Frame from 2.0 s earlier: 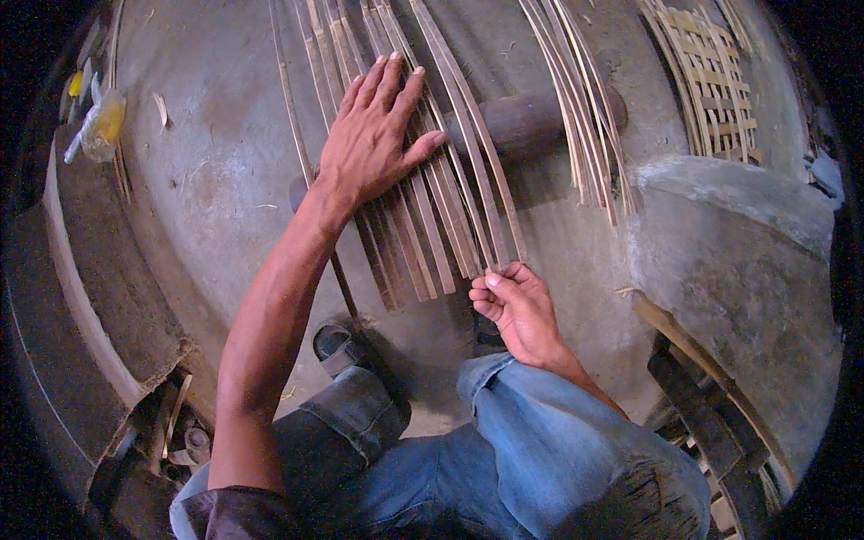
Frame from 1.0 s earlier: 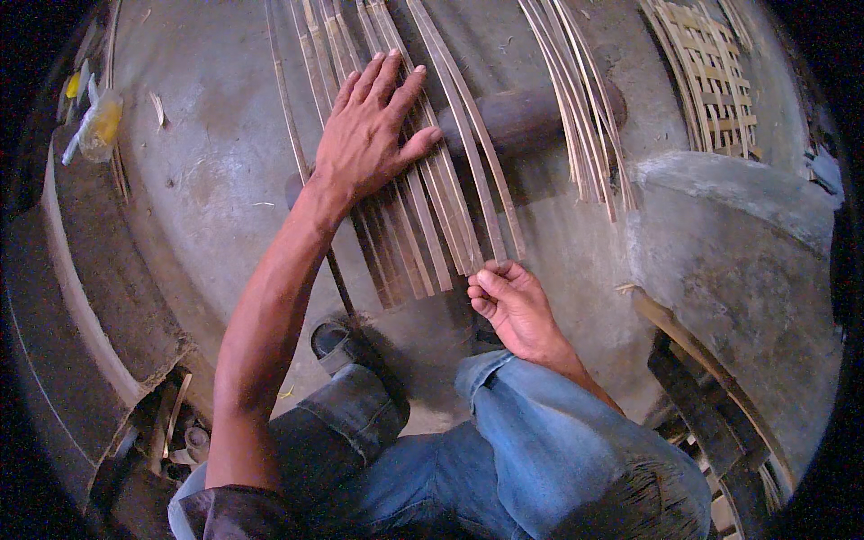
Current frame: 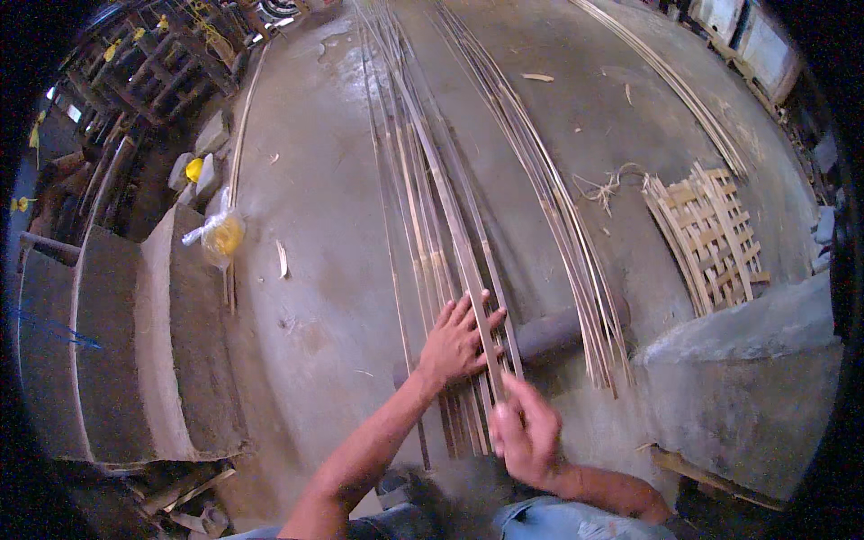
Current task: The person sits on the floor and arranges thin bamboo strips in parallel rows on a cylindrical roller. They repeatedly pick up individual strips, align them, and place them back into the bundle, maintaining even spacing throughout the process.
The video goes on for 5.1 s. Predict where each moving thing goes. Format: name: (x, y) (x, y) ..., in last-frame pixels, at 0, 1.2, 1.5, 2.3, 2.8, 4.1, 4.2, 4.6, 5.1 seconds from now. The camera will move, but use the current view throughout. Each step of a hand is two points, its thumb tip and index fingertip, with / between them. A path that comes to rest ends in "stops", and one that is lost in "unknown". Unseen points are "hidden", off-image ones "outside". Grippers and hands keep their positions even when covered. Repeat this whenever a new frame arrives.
thin bamboo strip: (439, 175) (371, 339) (405, 354) (410, 365) (401, 298) stops
thin bamboo strip: (386, 229) (386, 229) (409, 375) (424, 364) (418, 335) hidden hidden hidden hidden
thin bamboo strip: (478, 223) (478, 223) (478, 223) (478, 223) (478, 223) (501, 231) (510, 245) (523, 316) (524, 307)
left hand: (499, 347)/(502, 309) (370, 296)/(373, 291) (398, 304)/(400, 300) (409, 300)/(402, 292) (404, 309)/(391, 286) (501, 347)/(498, 306) (505, 353)/(502, 310) (502, 345)/(496, 304) (500, 344)/(495, 303)
right hand: (499, 408)/(493, 370) (422, 489)/(420, 500) (436, 475)/(432, 475) (449, 472)/(447, 468) (535, 438)/(535, 431) (549, 398)/(550, 380) (551, 430)/(554, 412) (543, 433)/(545, 416) (592, 379)/(582, 373)

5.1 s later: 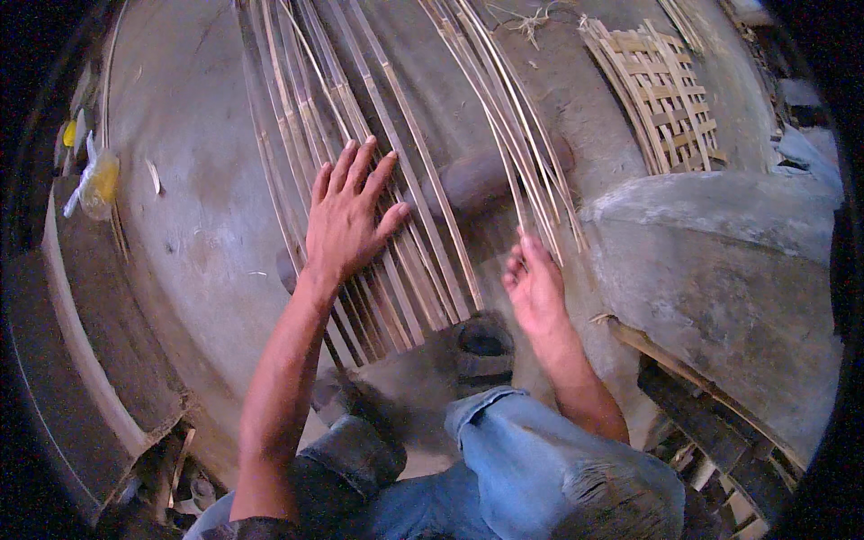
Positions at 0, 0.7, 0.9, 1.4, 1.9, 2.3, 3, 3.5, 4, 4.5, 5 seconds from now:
thin bamboo strip: hidden (512, 133) (519, 131) (415, 22) (322, 8) (343, 182) (359, 223) (372, 217) (376, 197) (376, 197) hidden
small bunch of bamboo strips: (513, 132) (513, 132) (513, 132) (513, 132) (513, 132) (513, 132) (513, 132) (513, 132) (513, 132) (496, 146) (460, 65)
left hand: (404, 204)/(389, 152) (403, 203)/(387, 154) (403, 203)/(387, 153) (409, 208)/(395, 155) (408, 207)/(392, 158) (410, 200)/(395, 148) (363, 186)/(349, 145) (365, 183)/(348, 141) (382, 187)/(358, 141) unknown
right hand: (530, 239)/(516, 232) (560, 250)/(552, 264) (566, 246)/(557, 262) (539, 278)/(523, 282) (454, 283)/(437, 266) (442, 306)/(423, 297) (450, 350)/(447, 341) (448, 333)/(447, 327) (470, 312)/(462, 304) (542, 282)/(535, 289) (535, 286)/(530, 270)

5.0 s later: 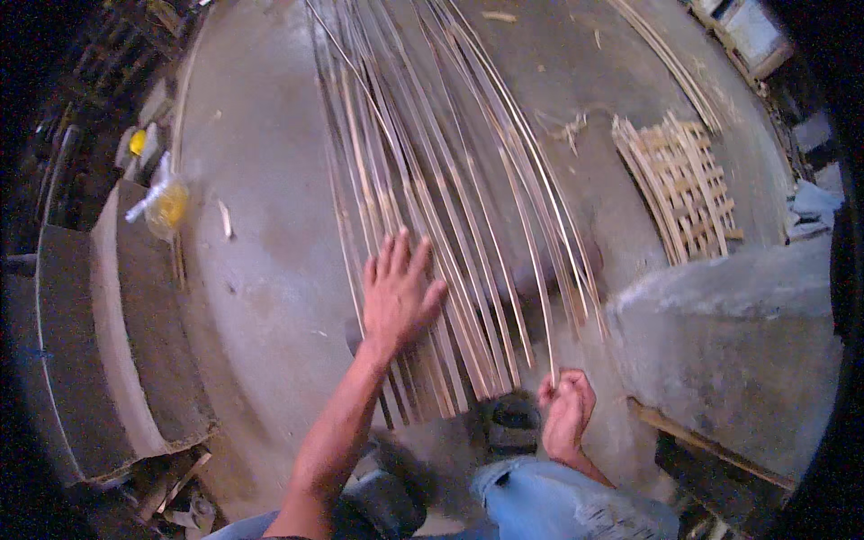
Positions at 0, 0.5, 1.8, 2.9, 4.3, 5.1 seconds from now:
small bunch of bamboo strips: (513, 182) (485, 130) (482, 286) stops
thin bamboo strip: hidden hidden (407, 276) (395, 311) (394, 312) (402, 321)
left hand: (440, 282)/(423, 238) (442, 284)/(424, 240) (440, 274)/(420, 234) (374, 260)/(367, 232) (371, 263)/(356, 232) (394, 265)/(365, 229)
right hand: (561, 368)/(557, 354) (535, 359)/(519, 321) (454, 423)/(447, 403) (426, 430)/(428, 430) (426, 421)/(422, 420) (445, 427)/(447, 419)

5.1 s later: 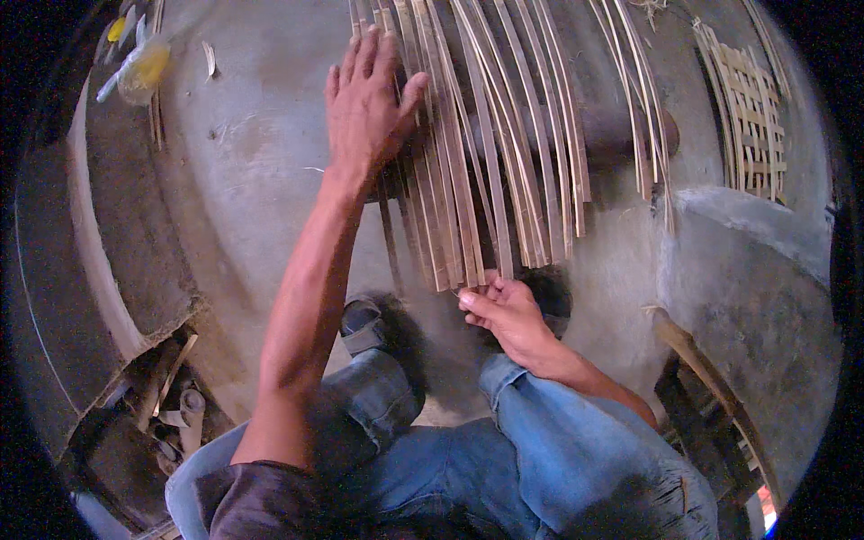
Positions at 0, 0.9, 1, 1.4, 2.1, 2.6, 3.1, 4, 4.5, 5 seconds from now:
thin bamboo strip: hidden hidden hidden (510, 130) (496, 76) outside outside (466, 118) (485, 122) (485, 122)
left hand: (424, 77)/(389, 34) (468, 92)/(438, 39) (470, 92)/(441, 39) (472, 96)/(449, 42) (483, 114)/(448, 53) unknown
right hand: (465, 294)/(467, 283) (482, 272)/(475, 274) (484, 271)/(475, 274) (499, 272)/(502, 262) (537, 263)/(536, 267) (547, 253)/(551, 257) (529, 258)/(535, 253) (492, 291)/(500, 283) (520, 275)/(523, 265) (524, 262)/(527, 250)

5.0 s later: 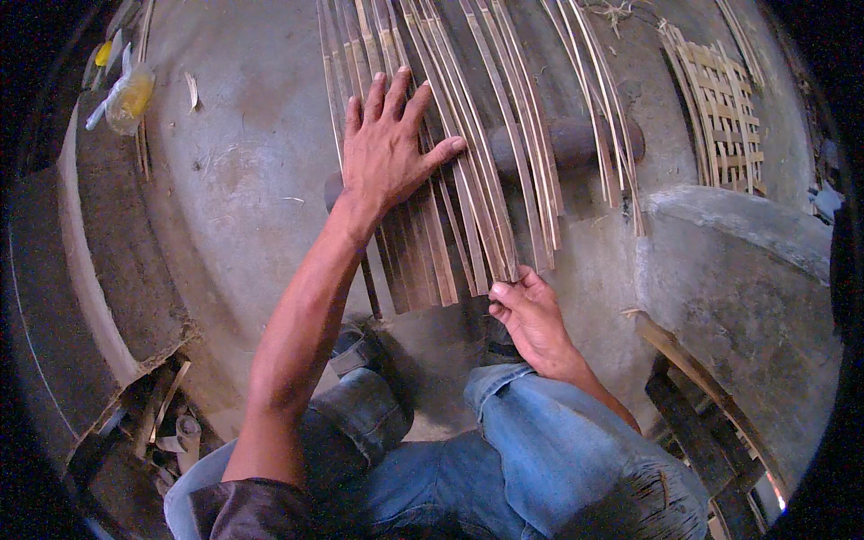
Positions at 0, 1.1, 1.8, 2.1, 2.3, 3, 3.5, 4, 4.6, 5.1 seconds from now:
thin bamboo strip: hidden hidden (514, 106) (514, 108) (516, 109) outside (489, 111) (472, 131) (465, 135) (472, 141)
left hand: (456, 142)/(424, 83) (485, 164)/(446, 102) (490, 155)/(496, 104) (491, 155)/(494, 104) (491, 155)/(495, 103) (489, 160)/(491, 110) (488, 157)/(494, 103) (458, 135)/(454, 86) (450, 130)/(441, 83) (453, 128)/(456, 82)
right hand: (500, 283)/(503, 271) (520, 271)/(518, 268) (546, 256)/(538, 245) (555, 224)/(542, 218) (554, 243)/(543, 240) (552, 271)/(543, 236) (525, 285)/(524, 271) (520, 291)/(520, 286) (512, 285)/(506, 283) (512, 283)/(506, 280)

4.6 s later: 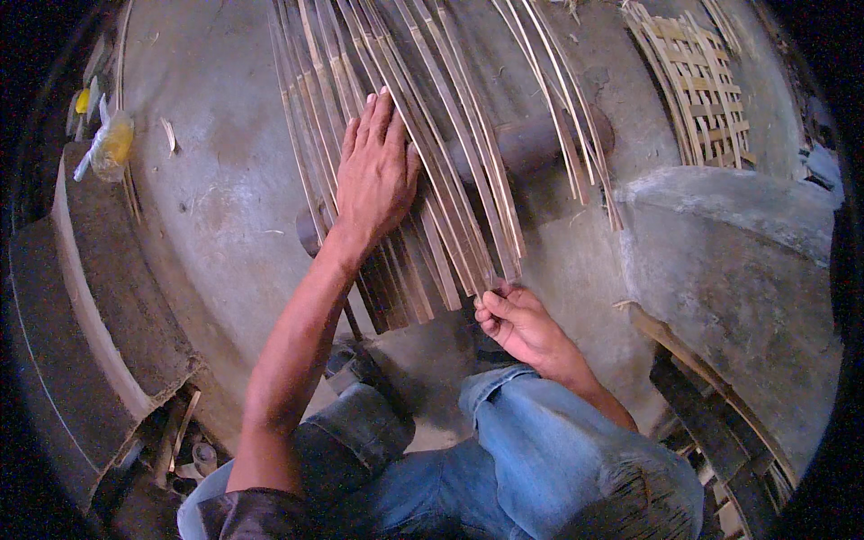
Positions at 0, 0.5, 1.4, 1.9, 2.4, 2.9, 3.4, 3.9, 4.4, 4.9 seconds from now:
thin bamboo strip: (427, 151) (434, 156) (442, 165) hidden hidden hidden hidden hidden hidden hidden
thin bamboo strip: (482, 132) (482, 132) (509, 132) (408, 41) (428, 164) (427, 162) (428, 168) (432, 171) (431, 143) (431, 143)
thin bamboo strip: hidden hidden (547, 105) (547, 105) (547, 105) (547, 105) (547, 105) (547, 105) (547, 105) (518, 98)
left hand: (412, 148)/(397, 102) (414, 146)/(411, 99) (438, 154)/(444, 112) (442, 165)/(410, 107) (423, 150)/(402, 99) (414, 145)/(398, 101) (408, 147)/(398, 101) (432, 150)/(396, 99) stops
right hand: (491, 294)/(485, 293) (491, 292)/(485, 289) (535, 266)/(533, 249) (495, 321)/(492, 283) (495, 312)/(487, 297) (487, 299)/(482, 300) (482, 295)/(478, 296) (477, 296)/(474, 289) (566, 213)/(558, 207) (541, 237)/(535, 223)

